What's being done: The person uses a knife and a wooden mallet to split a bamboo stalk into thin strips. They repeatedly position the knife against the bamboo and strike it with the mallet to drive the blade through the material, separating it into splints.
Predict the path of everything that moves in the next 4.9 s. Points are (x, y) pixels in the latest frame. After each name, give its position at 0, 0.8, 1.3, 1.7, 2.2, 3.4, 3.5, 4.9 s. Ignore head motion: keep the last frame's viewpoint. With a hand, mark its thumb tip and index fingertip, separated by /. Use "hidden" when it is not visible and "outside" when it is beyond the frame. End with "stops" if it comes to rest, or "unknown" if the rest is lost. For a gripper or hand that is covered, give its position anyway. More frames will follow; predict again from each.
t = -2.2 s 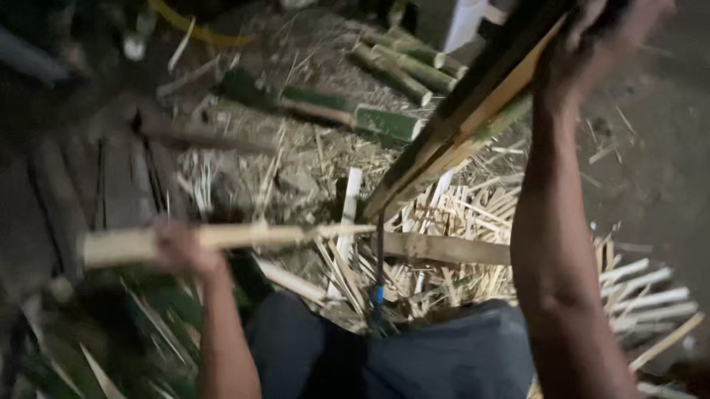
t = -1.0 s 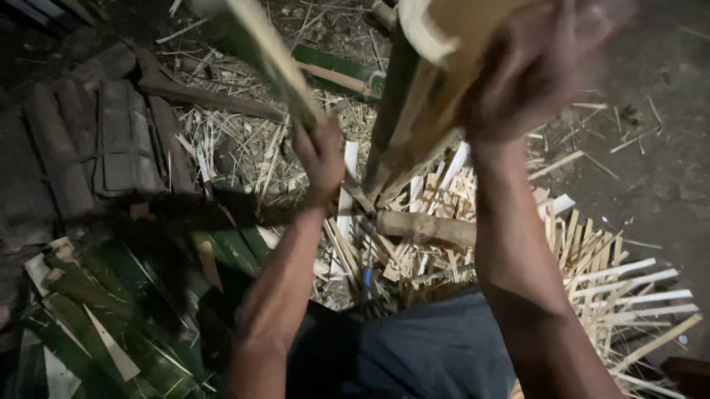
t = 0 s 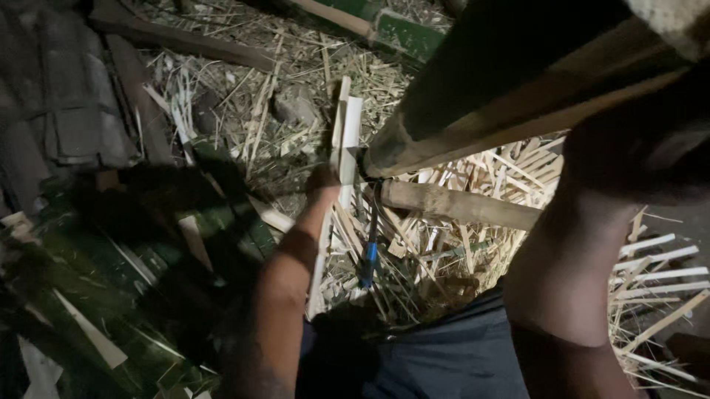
thick hollow green bamboo stalk: (510, 89) outside outside outside outside outside outside outside
blue-handled knife: (372, 233) (360, 224) (345, 276) outside outside outside outside (474, 33)
left hand: (335, 170)/(330, 176) (370, 269)/(362, 270) (355, 376)/(343, 341) (489, 331)/(449, 227) (500, 304)/(475, 216) (519, 235)/(427, 174) (459, 224)/(441, 218) (526, 234)/(470, 203)
right hand: (648, 64)/(618, 45) outside outside unknown

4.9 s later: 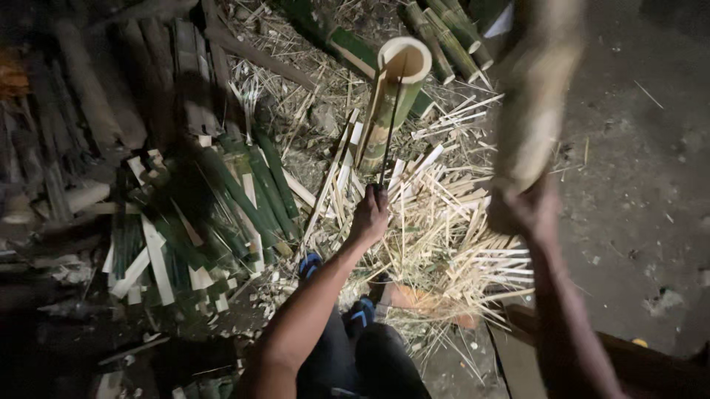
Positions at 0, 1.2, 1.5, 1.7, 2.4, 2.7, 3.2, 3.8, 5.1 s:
thick hollow green bamboo stalk: (388, 105) (397, 90) (394, 91) (411, 94) (408, 98) (385, 116) (393, 109) (392, 112) (383, 134)
blue-handled knife: (387, 150) (339, 156) (347, 146) (346, 163) (345, 177) (340, 175) (334, 191) (335, 195) (333, 230)
wooden club mallet: (535, 111) (360, 111) (450, 42) (368, 104) (363, 141) (409, 119) (352, 161) (346, 170) (368, 213)
left hand: (384, 194)/(379, 187) (340, 181)/(335, 180) (341, 187)/(337, 182) (341, 191)/(338, 185) (339, 193)/(337, 188) (342, 189)/(341, 183) (340, 204)/(337, 201) (338, 206)/(336, 204) (358, 153)/(350, 133)
right hand: (502, 187)/(544, 150) (377, 159)/(406, 127) (416, 103)/(434, 86) (396, 142)/(413, 128) (382, 182)/(401, 159) (408, 162)/(439, 131) (362, 196)/(376, 177) (366, 205)/(382, 188) (360, 146)/(410, 138)

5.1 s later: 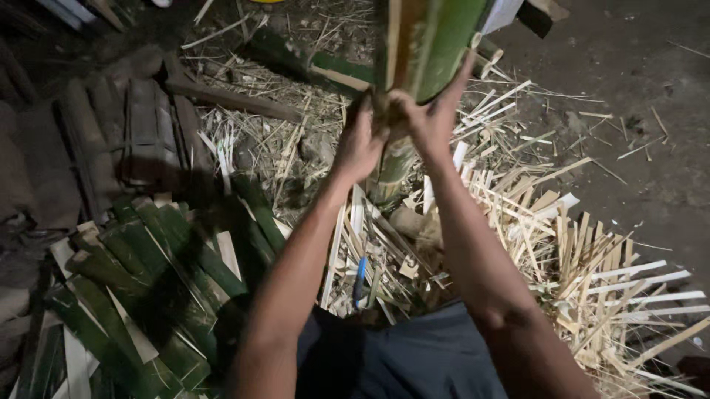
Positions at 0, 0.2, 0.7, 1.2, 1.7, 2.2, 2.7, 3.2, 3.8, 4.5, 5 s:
thick hollow green bamboo stalk: (419, 72) (426, 72) (468, 68) (445, 82) (489, 113) (473, 112) (477, 98) (466, 89) (480, 71) (446, 62) outside
blue-handled knife: (363, 253) (363, 253) (363, 253) (363, 253) (363, 253) (363, 253) (388, 194) (393, 125) (431, 74) hidden hidden
wooden club mallet: (410, 224) (410, 224) (410, 224) (410, 224) (410, 224) (410, 224) (410, 224) (410, 224) (434, 243) (607, 61) outside
long thin bamboo strip: hidden hidden (426, 83) (304, 170) (297, 161) (338, 194) (332, 193) stops
left hand: (379, 133)/(360, 100) (376, 103)/(385, 96) (410, 149)/(403, 122) (336, 184)/(335, 178) (282, 100)/(263, 78) (351, 221)/(348, 212) (349, 256)/(346, 250) (385, 167)/(379, 148) (462, 95)/(460, 104) (419, 89)/(414, 92) (410, 128)/(367, 93)
right hand: (386, 88)/(479, 46) (401, 86)/(480, 49) (427, 89)/(507, 75) (450, 91)/(506, 70) (503, 134)/(558, 114) (492, 132)/(533, 114) (459, 121)/(528, 103) (481, 100)/(546, 70) (455, 260)/(468, 255) (640, 160)/(705, 113) (702, 21)/outside

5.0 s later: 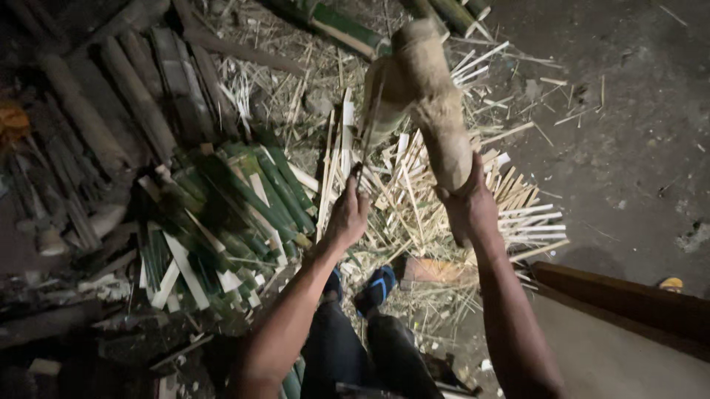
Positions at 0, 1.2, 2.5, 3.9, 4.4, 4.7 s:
thick hollow green bamboo stalk: (385, 100) (372, 114) (402, 97) (436, 58) (391, 105) (414, 80)
blue-handled knife: (365, 144) (373, 156) (381, 148) hidden (357, 141) (349, 149)
wooden club mallet: (438, 116) (440, 113) (509, 70) (391, 108) (435, 100) (389, 114)
left hand: (363, 191)/(348, 171) (357, 214)/(353, 190) (360, 177)/(360, 178) (353, 156)/(349, 145) (351, 153)/(348, 144) (342, 166)/(340, 164)
right hand: (434, 190)/(480, 153) (433, 195)/(480, 155) (436, 126)/(484, 82) (393, 144)/(410, 120) (394, 145)/(412, 130) (384, 164)/(400, 138)

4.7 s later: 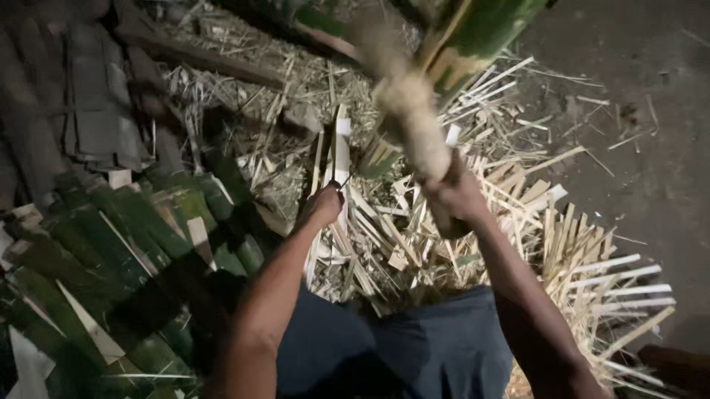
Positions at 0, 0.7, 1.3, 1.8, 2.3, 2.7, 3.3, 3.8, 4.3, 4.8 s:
thick hollow green bamboo stalk: (449, 67) (460, 56) (462, 70) (505, 79) (600, 142) (613, 180) (564, 131) (551, 131) (567, 133) (574, 74)
blue-handled knife: (346, 181) (347, 185) (352, 189) (334, 246) (366, 240) (366, 240) (366, 240) (366, 240) (362, 233) (433, 40)
wooden club mallet: (413, 116) (424, 105) (422, 131) (422, 225) stops
long thin bamboo strip: hidden hidden hidden hidden hidden (304, 52) (305, 86) (318, 198) outside outside
left hand: (338, 202)/(335, 199) (335, 211)/(335, 209) (338, 219)/(336, 220) (353, 232)/(343, 222) (510, 178)/(516, 131) (374, 98)/(368, 95) (306, 123)/(292, 93) (368, 249)/(358, 235) (382, 251)/(370, 253) (502, 114)/(480, 52)
right hand: (426, 179)/(450, 136) (409, 197)/(442, 162) (411, 217)/(439, 187) (578, 75)/(639, 55) (532, 171)/(633, 169) (594, 193)/(668, 220) (523, 156)/(618, 168) (498, 162)/(585, 176) (505, 165)/(596, 163) (532, 118)/(667, 84)

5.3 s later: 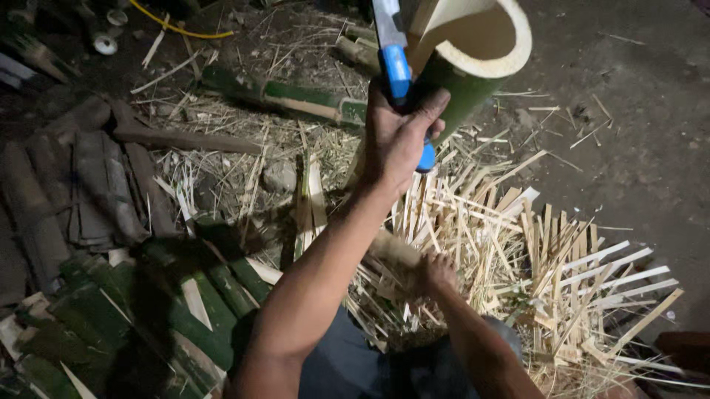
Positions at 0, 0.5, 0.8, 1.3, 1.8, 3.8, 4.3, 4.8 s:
thick hollow green bamboo stalk: (449, 83) (419, 0) (404, 14) outside outside outside outside (407, 11)
blue-handled knife: (392, 44) (350, 25) (348, 38) (324, 144) (378, 115) (341, 170) (337, 179) (334, 175)
wooden club mallet: (399, 255) (479, 199) (490, 78) (469, 14) (500, 5) (397, 48) (378, 95) (397, 83)
left hand: (446, 95)/(418, 79) (407, 24)/(388, 16) (388, 51)/(365, 43) (284, 101)/(272, 75) (306, 126)/(293, 93) (305, 147)/(288, 109) (292, 177)/(282, 175) (284, 181)/(278, 181)
right hand: (414, 285)/(427, 251) (485, 239)/(499, 238) (555, 122)/(624, 44) (528, 22)/outside (533, 34)/outside (466, 31)/outside (407, 127)/(446, 76) (399, 115)/(433, 65)

